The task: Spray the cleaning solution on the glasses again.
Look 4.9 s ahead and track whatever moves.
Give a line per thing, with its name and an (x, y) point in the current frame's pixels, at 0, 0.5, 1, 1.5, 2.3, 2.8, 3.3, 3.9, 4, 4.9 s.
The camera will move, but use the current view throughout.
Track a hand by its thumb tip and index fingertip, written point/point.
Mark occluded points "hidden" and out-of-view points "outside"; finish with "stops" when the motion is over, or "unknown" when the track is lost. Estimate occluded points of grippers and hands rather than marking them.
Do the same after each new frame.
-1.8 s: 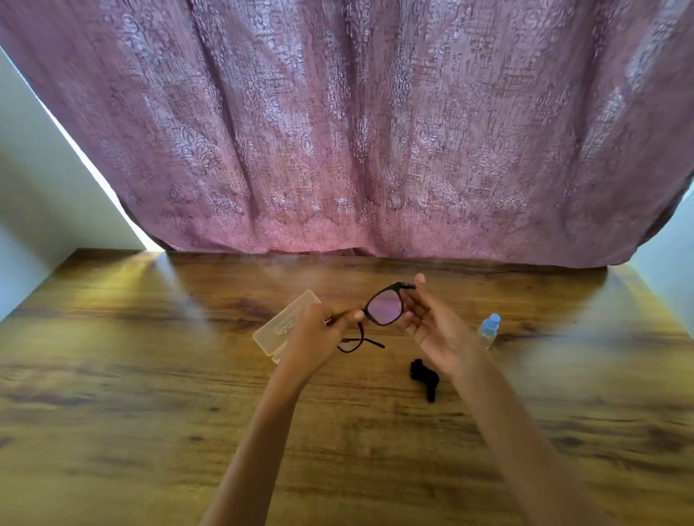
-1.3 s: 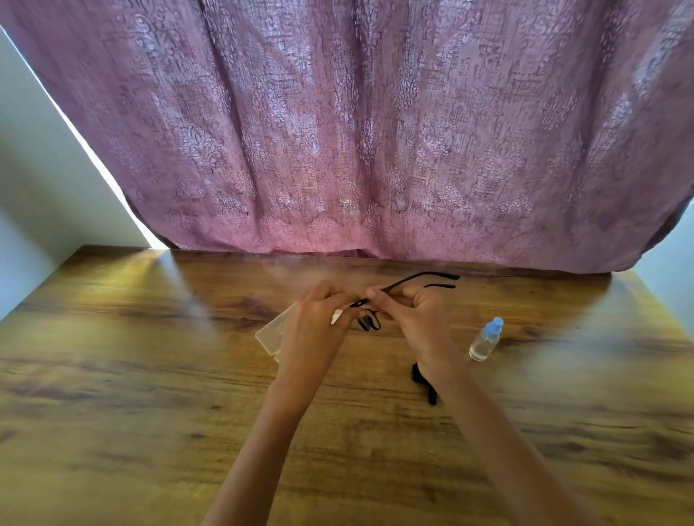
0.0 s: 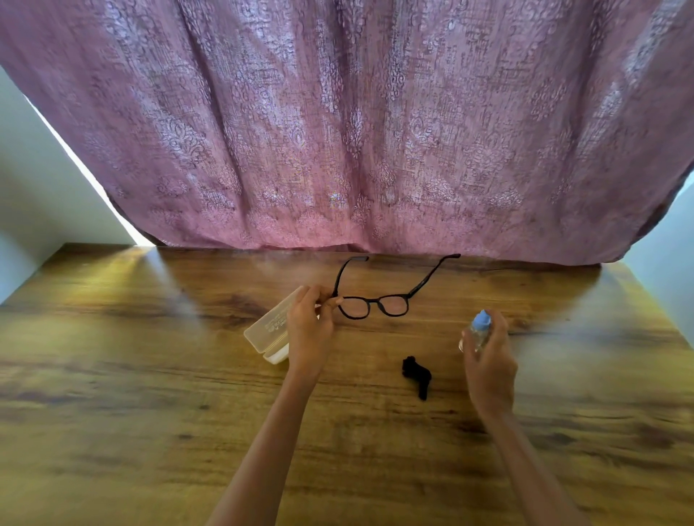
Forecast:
black-framed glasses: (374, 300) (386, 281) (390, 273) (384, 272) (380, 268) (378, 274) stops
small clear spray bottle with blue top: (478, 331) (396, 318) (372, 304) (360, 315) (380, 308) (411, 304) (419, 299) (417, 296) (411, 297) (467, 333)
left hand: (335, 298)/(337, 298) (338, 289)/(341, 291) (329, 287)/(340, 280) (326, 286)/(337, 280) (324, 283)/(332, 277) (324, 287)/(331, 281) (325, 285)/(333, 280) (329, 286)/(336, 281) (330, 284)/(337, 280) (325, 291)/(332, 286)
right hand: (465, 329)/(487, 308) (386, 323)/(391, 284) (342, 311)/(363, 272) (341, 322)/(345, 277) (370, 303)/(373, 271) (398, 302)/(413, 273) (415, 292)/(423, 270) (406, 303)/(414, 267) (400, 303)/(408, 268) (456, 327)/(474, 312)

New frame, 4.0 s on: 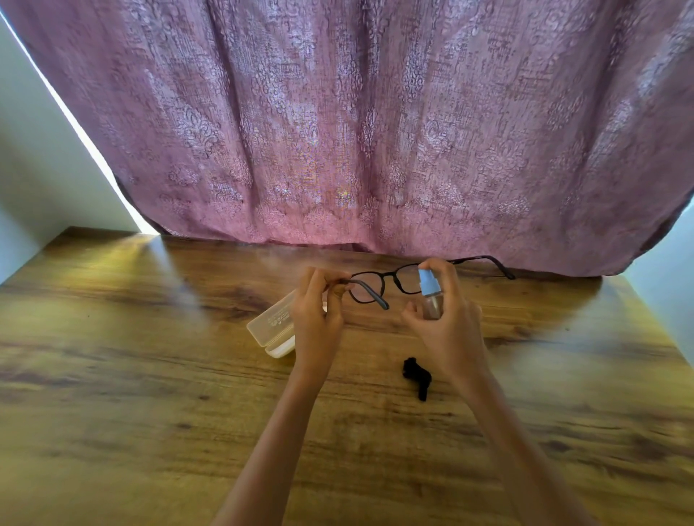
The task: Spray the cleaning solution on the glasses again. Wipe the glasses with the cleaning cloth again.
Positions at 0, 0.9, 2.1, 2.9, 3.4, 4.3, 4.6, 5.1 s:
black cleaning cloth: (418, 376) (418, 376) (416, 351) (436, 288) (401, 302) (383, 306) (385, 303) (385, 313)
small clear spray bottle with blue top: (432, 295) (477, 335) (480, 350) stops
left hand: (340, 281)/(346, 277) (333, 287)/(341, 282) (327, 292)/(337, 287) (336, 291)/(343, 289) (344, 290)/(352, 285) (345, 288)/(359, 280) (341, 289)/(357, 279) (340, 285)/(352, 278)
right hand: (407, 303)/(418, 269) (459, 331)/(478, 317) (415, 354)/(422, 350) (430, 292)/(449, 278) (389, 313)/(395, 286) (371, 302)/(375, 282) (372, 297)/(374, 280) (369, 306)/(374, 293)

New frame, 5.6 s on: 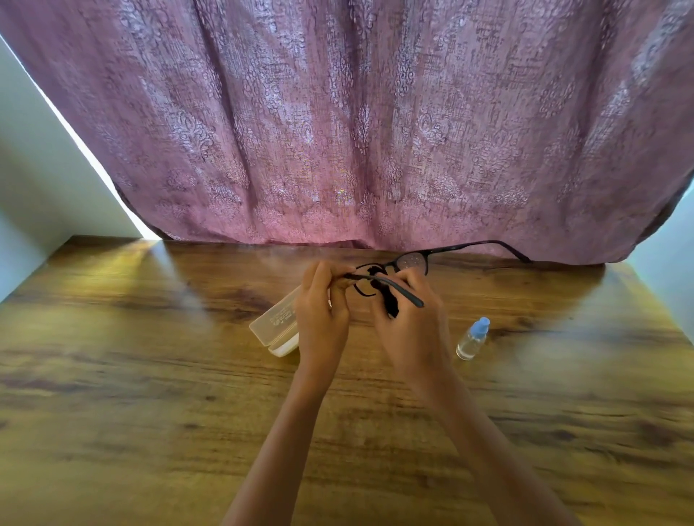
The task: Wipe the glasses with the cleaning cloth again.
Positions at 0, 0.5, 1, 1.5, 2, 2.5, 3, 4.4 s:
black-framed glasses: (390, 265) (390, 264) (382, 265) (386, 264) (384, 264) (379, 266) (380, 270) (380, 279)
black cleaning cloth: (385, 292) (385, 286) (375, 294) (372, 284) (368, 298) (390, 293) (427, 277) (396, 283)
left hand: (332, 282)/(347, 272) (333, 280)/(346, 271) (327, 271)/(334, 269) (333, 275)/(345, 267) (329, 275)/(340, 272) (327, 275)/(333, 276) (326, 287)/(338, 280) (380, 275)/(381, 292)
right hand: (374, 292)/(378, 275) (377, 286)/(374, 262) (369, 300)/(364, 279) (367, 286)/(362, 268) (361, 296)/(354, 277) (384, 290)/(389, 272) (412, 272)/(408, 275) (407, 287)/(402, 265)

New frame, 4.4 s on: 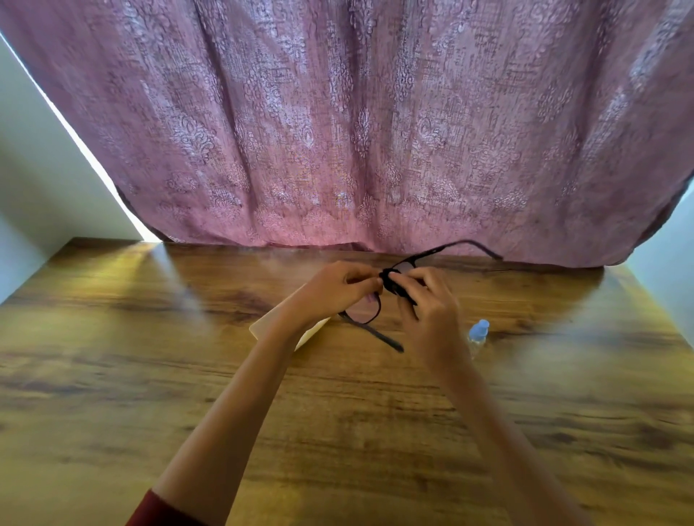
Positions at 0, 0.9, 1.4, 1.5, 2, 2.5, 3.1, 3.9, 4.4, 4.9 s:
black cleaning cloth: (396, 285) (399, 287) (394, 288) (397, 287) (406, 272) (407, 281) (396, 286) (404, 294) (404, 282) (403, 291)
left hand: (380, 278)/(380, 294) (370, 272)/(367, 289) (375, 273)/(377, 285) (376, 274)/(378, 287) (378, 277)/(379, 290) (370, 273)/(368, 289) (374, 276)/(372, 292) stops
right hand: (407, 290)/(402, 267) (407, 298)/(399, 271) (398, 302)/(393, 269) (401, 297)/(396, 263) (411, 284)/(405, 250) (411, 294)/(405, 263) (401, 292)/(393, 262) (399, 297)/(398, 277) (407, 292)/(400, 262) (411, 301)/(395, 272)

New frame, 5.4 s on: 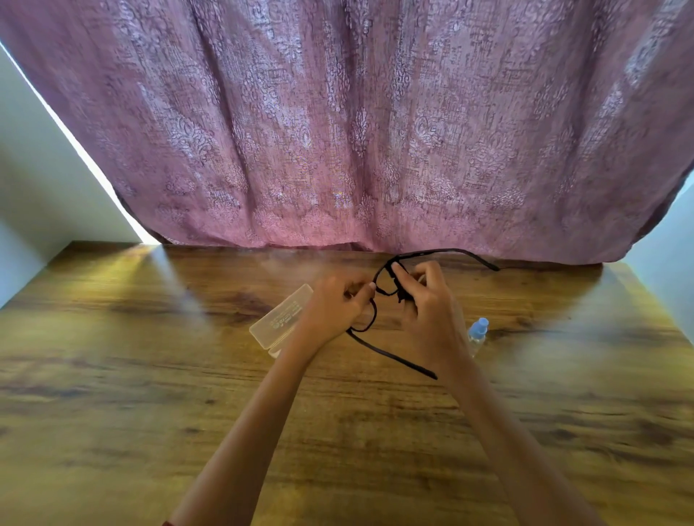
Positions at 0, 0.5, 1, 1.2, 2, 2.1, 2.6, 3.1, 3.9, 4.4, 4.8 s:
black-framed glasses: (375, 287) (369, 286) (364, 289) (362, 290) (369, 297) (364, 298) (365, 307) (363, 312) (352, 293) (342, 277) (344, 280)
black cleaning cloth: (401, 284) (392, 301) (364, 332) (371, 321) (396, 299) (395, 298) (399, 303) (384, 308) (401, 293) (432, 283) (390, 310)
left hand: (371, 282)/(370, 297) (365, 281)/(369, 295) (355, 280)/(359, 299) (354, 278)/(361, 298) (372, 300)/(374, 293) (366, 297)/(370, 292) (371, 301)/(368, 303) (369, 299)/(374, 297) (349, 283)/(350, 281) (334, 270)/(334, 268) (338, 263)/(340, 260)
right hand: (406, 298)/(396, 261) (396, 307)/(387, 279) (357, 337)/(351, 310) (361, 320)/(359, 304) (385, 291)/(381, 285) (388, 292)/(386, 284) (389, 292)/(392, 275) (387, 304)/(379, 286) (409, 281)/(406, 270) (439, 274)/(441, 262) (391, 295)/(395, 282)

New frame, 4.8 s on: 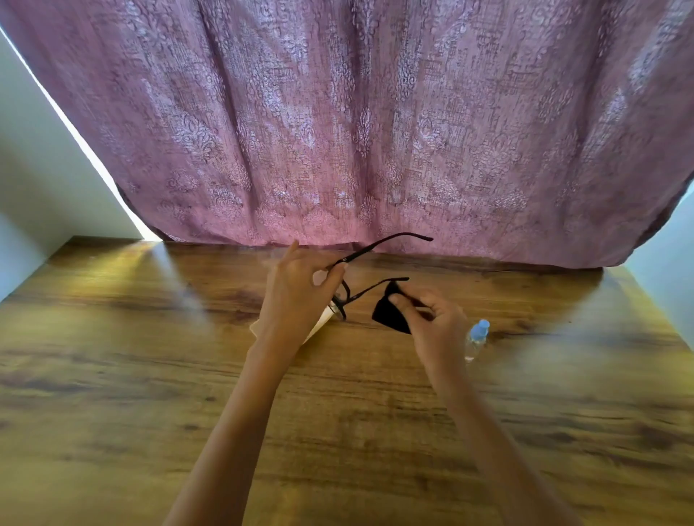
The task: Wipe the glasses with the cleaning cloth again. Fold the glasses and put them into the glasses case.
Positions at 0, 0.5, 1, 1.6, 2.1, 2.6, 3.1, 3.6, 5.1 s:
black-framed glasses: (347, 280) (358, 297) (382, 275) (372, 274) (365, 264) (367, 261) (361, 253) (348, 245) (366, 279)
black cleaning cloth: (391, 310) (382, 310) (418, 295) (403, 311) (385, 309) (383, 314) (377, 316) (381, 316) (412, 346)
left hand: (340, 262)/(343, 259) (370, 259)/(370, 255) (335, 305)/(349, 298) (366, 278)/(374, 279) (388, 273)/(392, 273) (382, 260)/(380, 271) (365, 240)/(365, 246) (350, 226)/(350, 237) (379, 265)/(377, 271)
right hand: (394, 296)/(397, 283) (383, 286)/(383, 279) (413, 270)/(406, 267) (408, 294)/(400, 289) (392, 288)/(383, 285) (380, 289)/(373, 289) (375, 298)/(370, 298) (377, 302)/(371, 302) (402, 302)/(401, 307)

